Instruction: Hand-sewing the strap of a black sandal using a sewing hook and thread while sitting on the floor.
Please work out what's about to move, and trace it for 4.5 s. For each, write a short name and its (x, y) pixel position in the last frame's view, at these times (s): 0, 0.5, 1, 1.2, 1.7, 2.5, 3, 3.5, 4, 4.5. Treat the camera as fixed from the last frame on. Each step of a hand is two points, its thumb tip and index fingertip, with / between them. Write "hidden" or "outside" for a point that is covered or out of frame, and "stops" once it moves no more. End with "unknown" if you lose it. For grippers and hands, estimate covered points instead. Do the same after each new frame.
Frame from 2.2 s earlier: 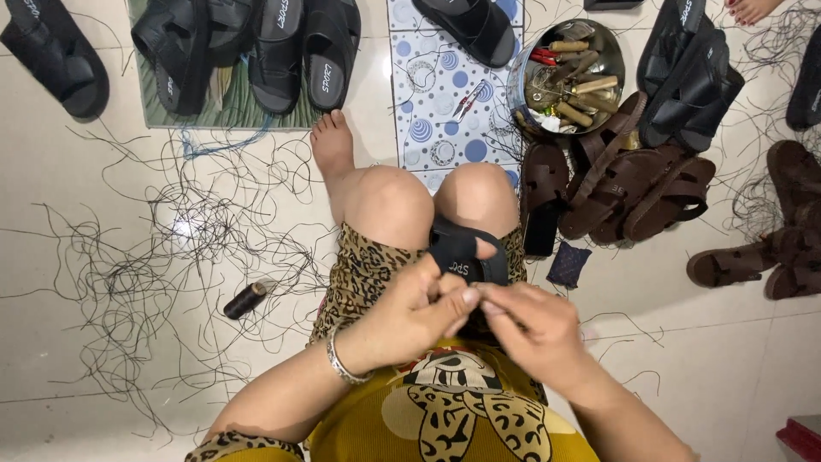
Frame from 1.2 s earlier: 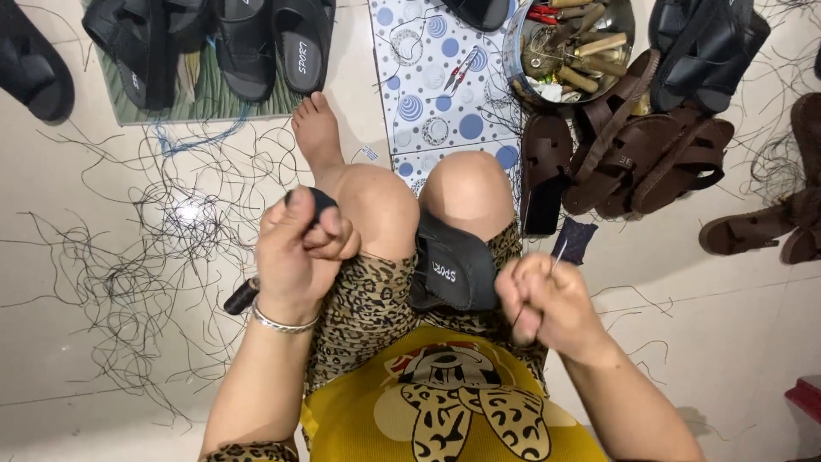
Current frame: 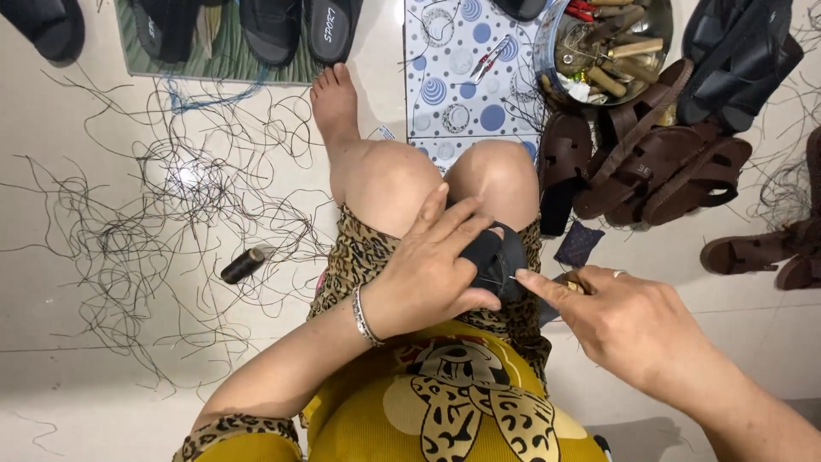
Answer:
wooden-handled sewing hook: (564, 285) (513, 275) (502, 279) (567, 291) (590, 319) (574, 308) (566, 302) (548, 284) (564, 285) (508, 278)
black sewing thread: hidden hidden (481, 271) (497, 281) (542, 308) (540, 297) (539, 290) hidden hidden hidden
left hand: (498, 307)/(475, 260) (501, 305)/(496, 241) (461, 274)/(454, 277) (482, 285)/(470, 298) (473, 263)/(447, 281) (425, 263)/(463, 260) (341, 169)/(358, 199) (247, 176)/(246, 201) (503, 307)/(473, 270) (476, 300)/(462, 302)
right hand: (573, 311)/(527, 274) (524, 289)/(524, 264) (529, 288)/(529, 266) (579, 323)/(535, 274) (566, 326)/(555, 337) (564, 268)/(564, 225) (578, 247)/(571, 283) (567, 306)/(535, 270) (575, 314)/(532, 271) (534, 291)/(530, 268)

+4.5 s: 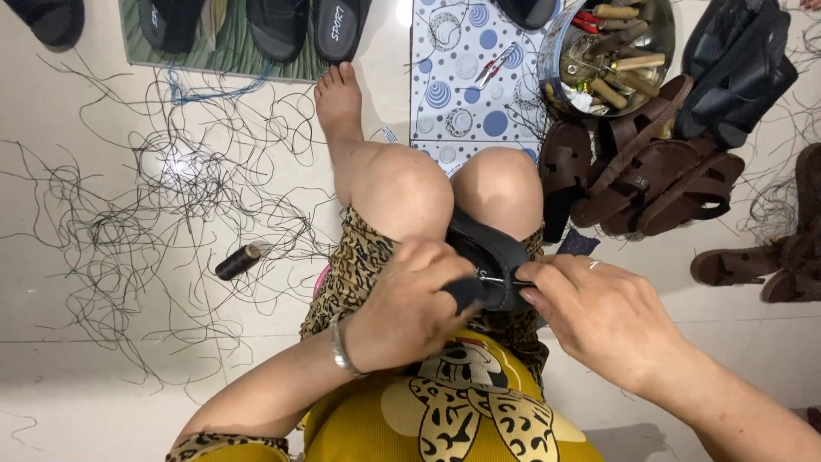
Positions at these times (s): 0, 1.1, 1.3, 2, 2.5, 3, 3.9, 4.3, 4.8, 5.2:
black SPORT sandal: (488, 261) (492, 265) (492, 265) (492, 265) (485, 288) (487, 232) (465, 157) (462, 169) (464, 173) (486, 158)
wooden-handled sewing hook: (511, 281) (547, 314) (552, 315) (568, 320) hidden hidden (530, 224) hidden hidden hidden
black sewing thread: hidden (496, 300) (506, 305) (546, 320) hidden hidden hidden hidden hidden hidden
left hand: (479, 303)/(465, 305) (475, 303)/(487, 271) (473, 287)/(494, 262) (240, 149)/(282, 175) (469, 268)/(481, 246) (255, 131)/(264, 128) (306, 141)/(280, 136) (440, 230)/(432, 215) (458, 258)/(437, 254) (249, 172)/(251, 168)
right hand: (536, 295)/(534, 272) (537, 323)/(520, 301) (560, 272)/(557, 274) (562, 295)/(541, 307) (523, 297)/(508, 306) (487, 218)/(502, 162) (513, 214)/(535, 158) (486, 222)/(513, 169) (489, 234)/(523, 184) (501, 247)/(532, 188)

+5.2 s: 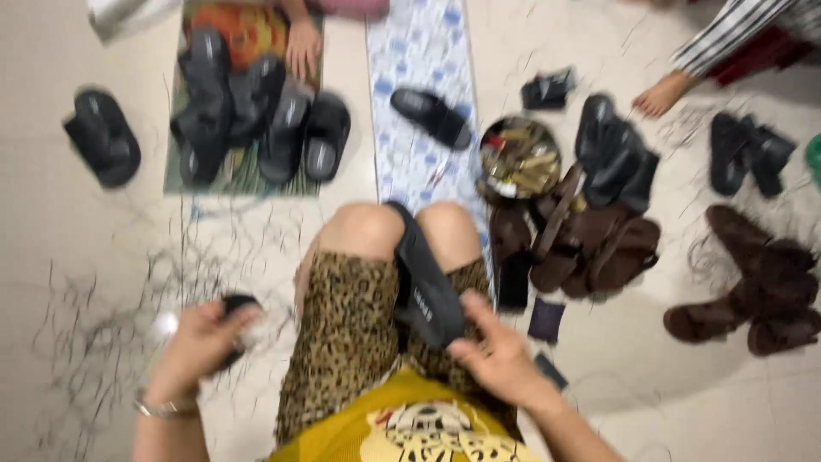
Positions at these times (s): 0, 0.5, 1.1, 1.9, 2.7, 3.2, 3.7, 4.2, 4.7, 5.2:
black SPORT sandal: (425, 276) (408, 295) (406, 298) (407, 293) (412, 312) (412, 316) (402, 318) stops
wooden-handled sewing hook: hidden (471, 356) (489, 360) (449, 352) (469, 365) (454, 379) (439, 392) (469, 397) (496, 402) (509, 383)
black sewing thread: hidden hidden hidden hidden hidden hidden (423, 385) (382, 367) (346, 350) hidden
left hand: (253, 317)/(254, 316) (417, 361)/(400, 302) (433, 376)/(423, 310) (435, 375)/(425, 308) (419, 384)/(427, 352) (427, 378)/(427, 341) (417, 410)/(428, 376) (366, 380)/(386, 379) (287, 312)/(316, 323) (185, 327)/(186, 347)
right hand: (456, 347)/(469, 299) (495, 374)/(463, 345) (505, 384)/(462, 350) (462, 363)/(454, 346) (478, 381)/(454, 357) (504, 384)/(487, 367) (440, 407)/(428, 388) (535, 359)/(529, 320) (506, 345)/(501, 378) (506, 399)/(478, 350)

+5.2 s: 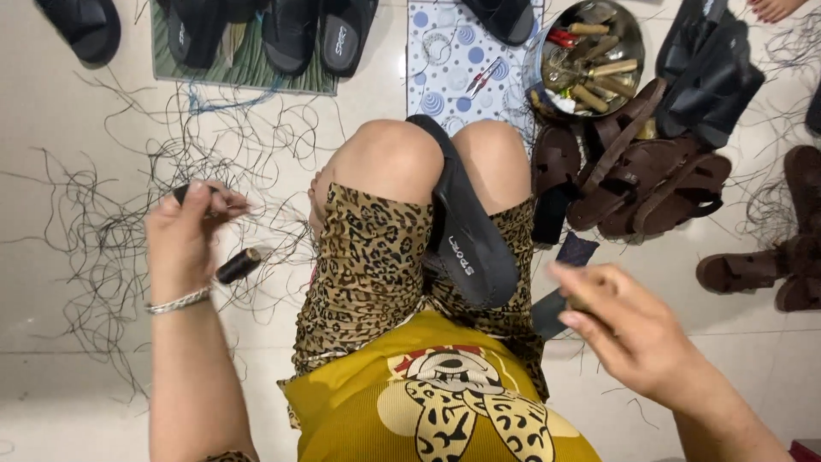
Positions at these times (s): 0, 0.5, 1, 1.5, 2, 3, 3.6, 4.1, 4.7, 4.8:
wooden-handled sewing hook: (580, 305) (553, 298) (503, 294) (522, 290) (580, 314) (694, 262) (560, 328) (582, 300) (548, 284) (556, 287)
black sewing thread: hidden hidden hidden hidden (577, 298) hidden (565, 333) hidden hidden hidden
left hand: (202, 191)/(207, 213) (488, 315)/(479, 237) (472, 309)/(467, 257) (462, 298)/(471, 279) (467, 287)/(462, 262) (421, 288)/(417, 287) (273, 181)/(311, 209) (435, 303)/(415, 318) (470, 300)/(449, 238) (485, 309)/(466, 252)
right hand: (568, 318)/(550, 266) (564, 324)/(519, 288) (516, 304)/(515, 282) (538, 307)/(516, 278) (571, 324)/(557, 317) (666, 238)/(665, 239) (563, 299)/(542, 327) (568, 324)/(553, 272) (559, 311)/(514, 282) (565, 316)/(517, 280)

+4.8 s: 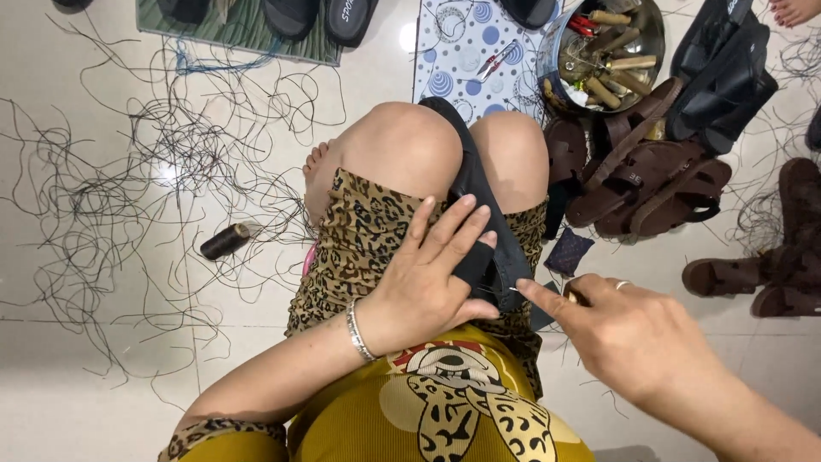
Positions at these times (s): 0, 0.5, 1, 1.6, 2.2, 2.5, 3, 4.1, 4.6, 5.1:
black SPORT sandal: (484, 212) (481, 205) (481, 211) (482, 212) (477, 220) (477, 220) (477, 220) (513, 154) (503, 176) (503, 176)
wooden-handled sewing hook: (571, 294) (509, 287) (531, 292) (594, 347) (595, 307) (595, 288) (596, 260) (574, 227) hidden hidden
black sewing thread: hidden hidden hidden (565, 322) (483, 282) (444, 262) (570, 238) hidden hidden (438, 283)
left hand: (499, 314)/(482, 252) (492, 302)/(487, 253) (471, 294)/(462, 293) (470, 284)/(460, 284) (427, 322)/(380, 335) (359, 258)/(414, 269) (300, 179)/(320, 224) (462, 340)/(431, 344) (451, 294)/(442, 274) (404, 264)/(414, 260)
right hand: (578, 324)/(531, 284) (530, 303)/(529, 279) (555, 307)/(530, 276) (568, 353)/(555, 364) unknown

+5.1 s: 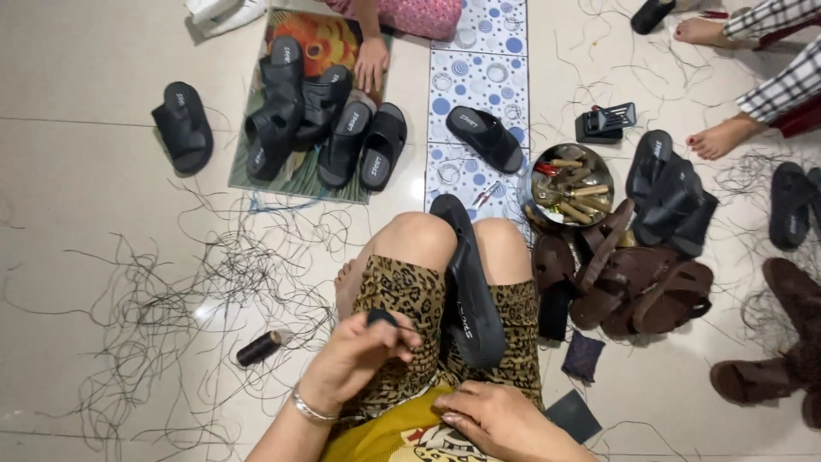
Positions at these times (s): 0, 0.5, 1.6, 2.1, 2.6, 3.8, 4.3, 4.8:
black SPORT sandal: (470, 282) (470, 282) (444, 277) (446, 278) (438, 275) (426, 267) stops
wooden-handled sewing hook: hidden hidden (508, 352) (510, 353) (473, 355) (506, 379) (507, 383) (508, 386)
black sewing thread: (417, 349) (324, 303) hidden hidden hidden (471, 359) stops
left hand: (391, 334)/(398, 331) (295, 288)/(292, 302) (458, 369)/(441, 347) (464, 374)/(445, 357) (442, 361)/(429, 366) (427, 333)/(429, 304) (394, 384)/(371, 393) (301, 261)/(330, 276)
right hand: (452, 415)/(437, 403) (458, 407)/(448, 384) (514, 372)/(481, 347) (515, 374)/(488, 345) (489, 364)/(482, 341) (499, 392)/(478, 374) (652, 309)/(656, 285) (519, 339)/(511, 378)

